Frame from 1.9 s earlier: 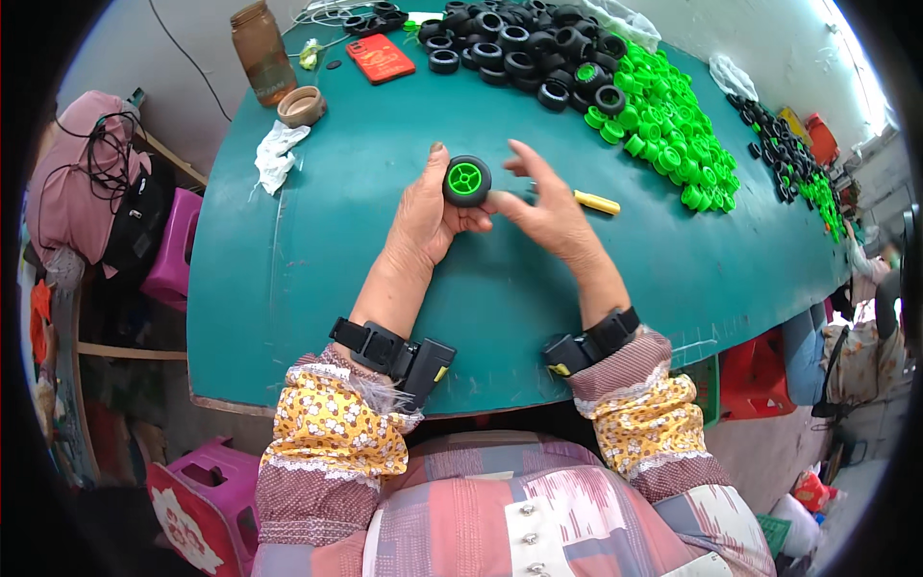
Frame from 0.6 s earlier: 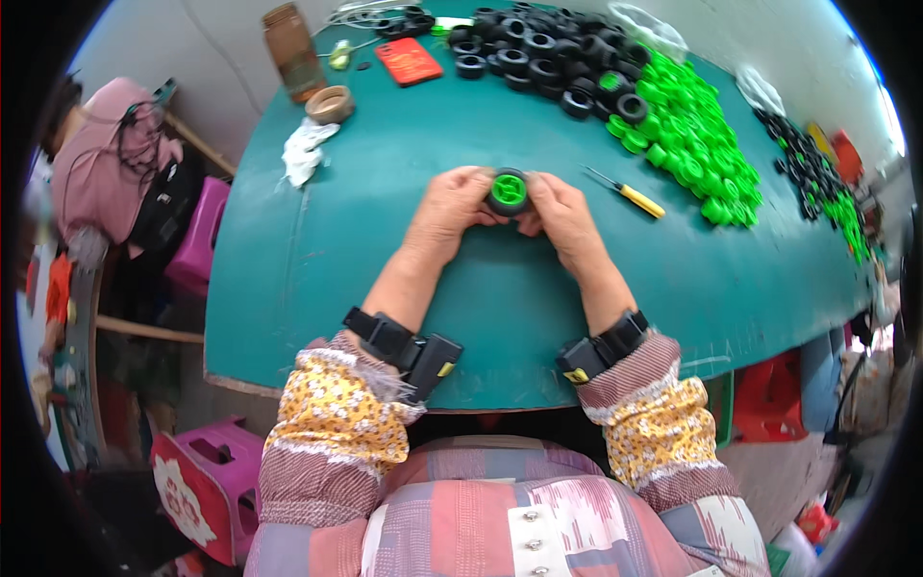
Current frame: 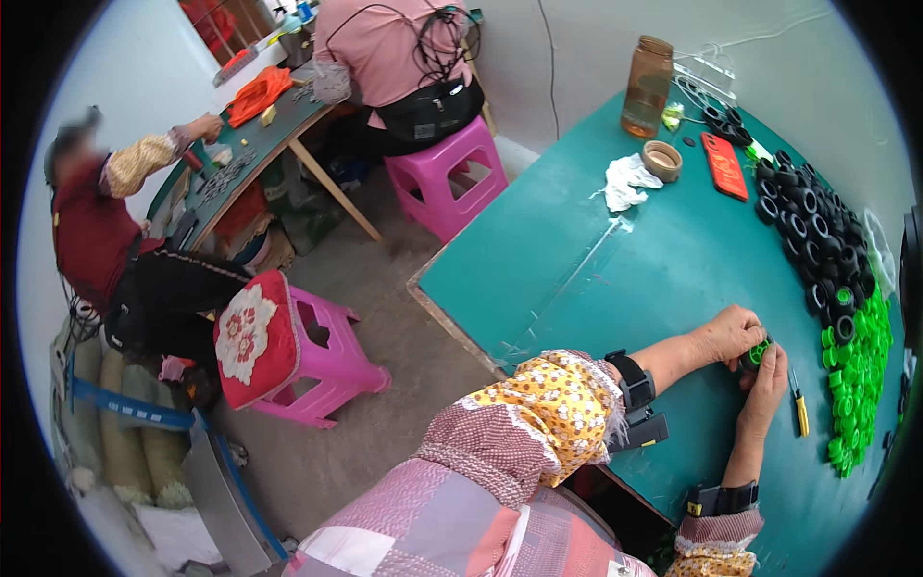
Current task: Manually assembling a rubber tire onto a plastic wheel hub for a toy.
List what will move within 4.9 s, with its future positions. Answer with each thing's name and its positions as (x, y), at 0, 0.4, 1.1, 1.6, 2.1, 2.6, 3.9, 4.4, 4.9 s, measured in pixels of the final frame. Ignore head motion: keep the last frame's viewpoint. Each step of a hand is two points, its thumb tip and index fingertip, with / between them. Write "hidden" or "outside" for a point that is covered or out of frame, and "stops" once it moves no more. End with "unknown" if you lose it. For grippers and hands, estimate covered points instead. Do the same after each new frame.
left hand: (763, 331)/(759, 343) (765, 331)/(753, 347) (765, 349)/(749, 360) (766, 339)/(753, 350) (754, 345)/(748, 352) (760, 345)/(747, 353) (759, 351)/(749, 352) unknown

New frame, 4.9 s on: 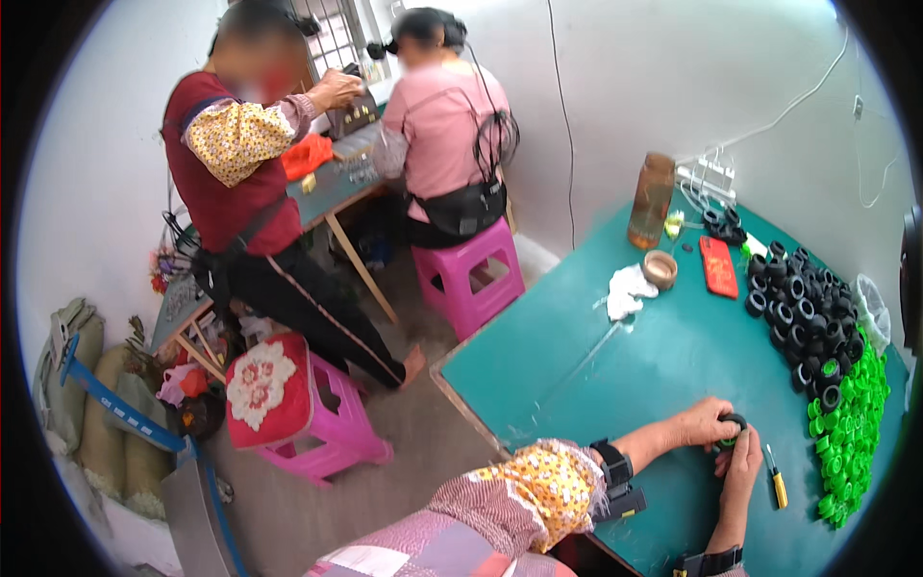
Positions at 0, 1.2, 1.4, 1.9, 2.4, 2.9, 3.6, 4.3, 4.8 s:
left hand: (736, 429)/(729, 431) (730, 416)/(729, 416) (732, 425)/(732, 425) (731, 423)/(730, 421) (580, 239)/(586, 208) (328, 91)/(302, 72) (307, 67)/(279, 57) (651, 417)/(665, 388) (755, 423)/(750, 416)

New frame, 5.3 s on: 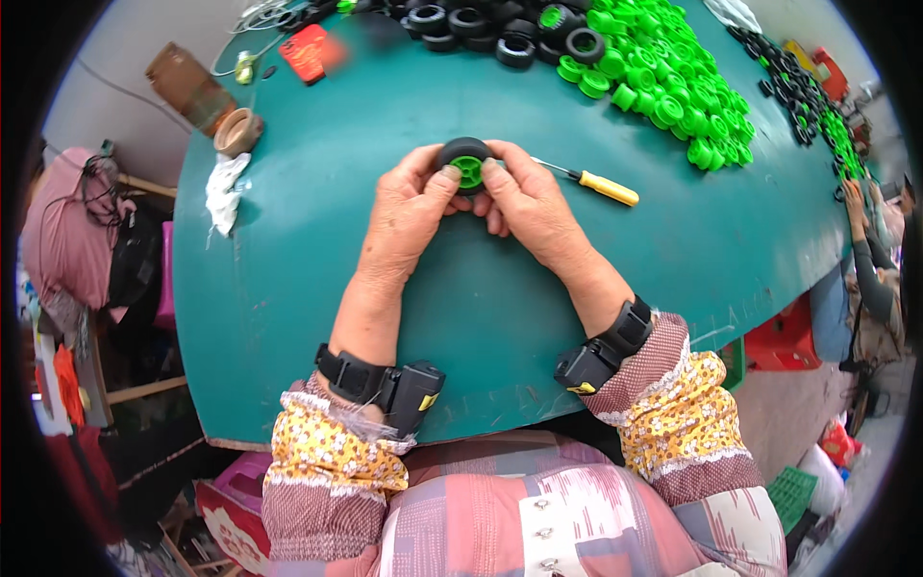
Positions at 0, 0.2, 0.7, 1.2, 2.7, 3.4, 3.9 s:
black toy wheel with green hub: (464, 166) (451, 172) (453, 174) (464, 181) (439, 195) (435, 219) (455, 187)
left hand: (457, 166)/(462, 154) (453, 167)/(458, 162) (469, 173)/(474, 159) (487, 186)/(487, 164) (426, 188)/(440, 177) (448, 200)/(462, 183) (394, 165)/(457, 179)
right hand: (486, 161)/(469, 155) (468, 173)/(463, 158) (446, 218)/(463, 146) (453, 218)/(459, 157) (431, 243)/(438, 166) (433, 259)/(427, 182) (432, 234)/(453, 168)

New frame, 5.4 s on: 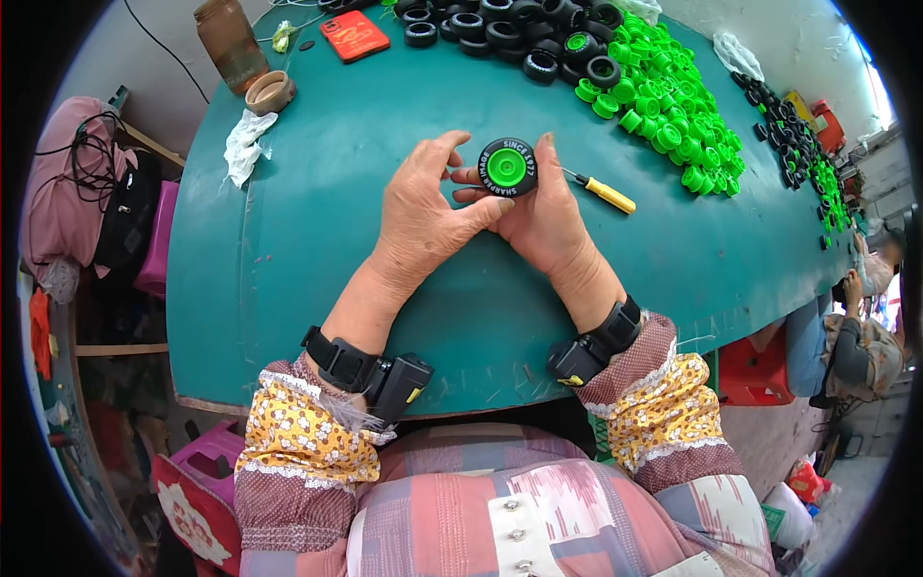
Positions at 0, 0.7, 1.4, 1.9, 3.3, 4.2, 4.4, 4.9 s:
black toy wheel with green hub: (508, 167) (493, 207) (497, 197) (477, 206) hidden hidden hidden hidden
black rubber tire: (603, 71) (603, 71) (603, 71) (603, 71) (603, 71) (603, 71) (600, 75) (487, 143)
green plastic wheel hub: (606, 105) (606, 105) (606, 105) (606, 105) (606, 105) (597, 115) (595, 110) (512, 183)
left hand: (497, 200)/(462, 142) (503, 228)/(498, 168) (510, 232)/(495, 169) (491, 237)/(484, 168) (489, 251)/(497, 215) (503, 246)/(502, 217) (503, 247)/(502, 220) (497, 194)/(462, 126)
right hand: (553, 133)/(480, 155) (523, 149)/(474, 171) (523, 145)/(474, 182) (495, 164)/(465, 192) (727, 345)/(717, 342) (584, 125)/(602, 108) (591, 113)/(609, 84) (511, 153)/(499, 159)

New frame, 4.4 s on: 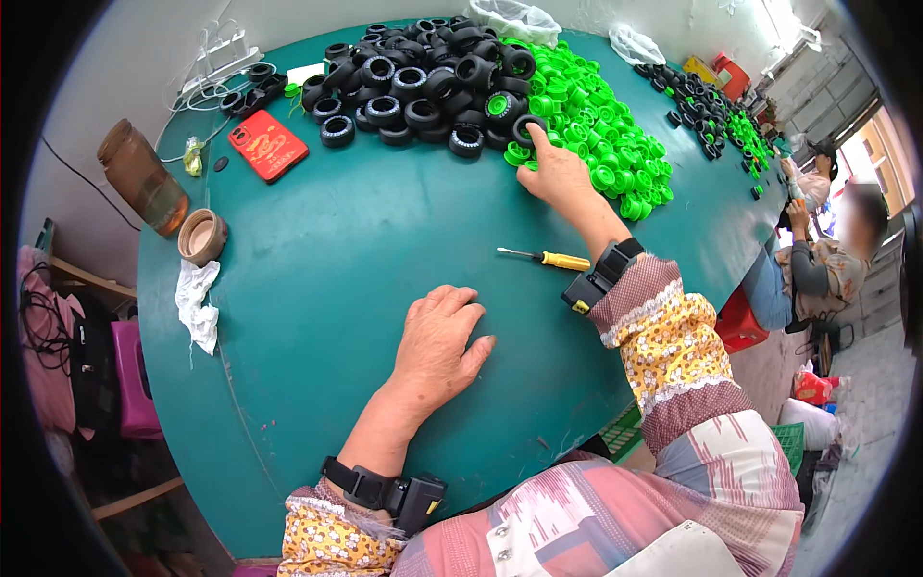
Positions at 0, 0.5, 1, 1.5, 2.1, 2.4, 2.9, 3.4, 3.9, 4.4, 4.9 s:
black rubber tire: (528, 130) (452, 258) (421, 304) (420, 295) (372, 283) (421, 284) (424, 292) (422, 289) (426, 286) (439, 284) (432, 291)
green plastic wheel hub: (529, 167) (484, 288) (470, 325) (466, 327) (451, 294) (445, 287) (447, 311) (438, 293) (434, 294) (441, 295) (438, 301)
left hand: (486, 341)/(477, 316) (473, 303)/(421, 240) (427, 294)/(409, 267) (413, 285)/(411, 264) (347, 273)/(360, 268) (428, 289)/(411, 257) (412, 279)/(414, 264) (426, 289)/(427, 268) (413, 286)/(420, 262) (419, 286)/(429, 261) (407, 288)/(424, 281)
right hand: (525, 171)/(536, 135) (476, 259)/(463, 263) (455, 294)/(439, 309) (451, 299)/(428, 311) (452, 305)/(453, 262) (447, 308)/(446, 274) (439, 329)/(456, 310) (445, 293)/(446, 300) (438, 300)/(430, 275) (451, 295)/(431, 278) (437, 308)/(436, 261)

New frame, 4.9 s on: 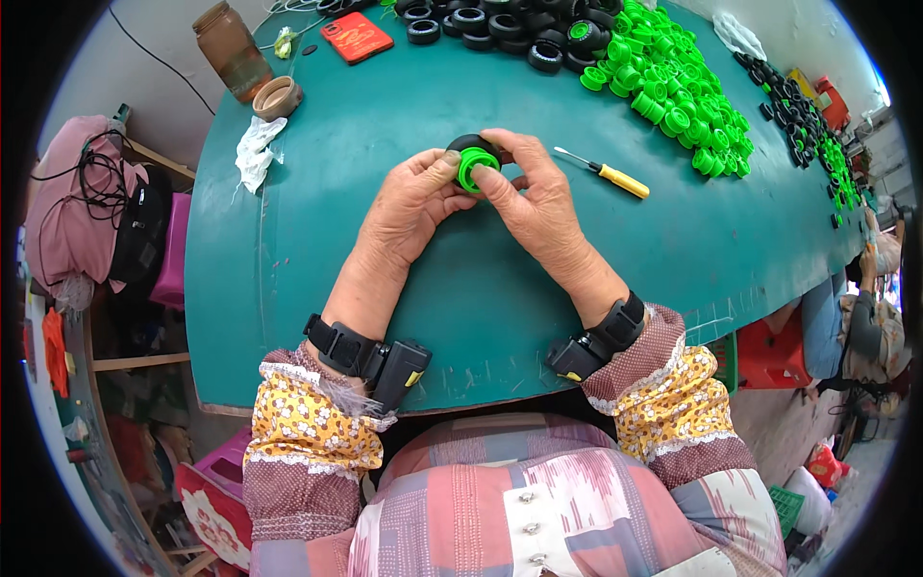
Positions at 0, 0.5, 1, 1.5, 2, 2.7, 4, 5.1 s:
black rubber tire: (473, 159) (471, 151) (476, 154) (475, 155) (482, 161) (471, 178) (489, 162) (440, 158)
green plastic wheel hub: (477, 170) (483, 165) (486, 164) (482, 166) (487, 171) (478, 191) hidden (437, 157)
left hand: (449, 152)/(470, 156) (467, 147)/(472, 147) (491, 168)/(481, 145) (487, 175)/(479, 146) (482, 171)/(481, 149) (485, 178)/(482, 165) (482, 184)/(487, 136) (420, 123)/(426, 152)
right hand: (474, 175)/(485, 135) (482, 170)/(490, 151) (497, 154)/(484, 148) (487, 166)/(479, 142) (488, 168)/(480, 151) (483, 172)/(476, 157) (505, 147)/(483, 144) (456, 131)/(434, 149)

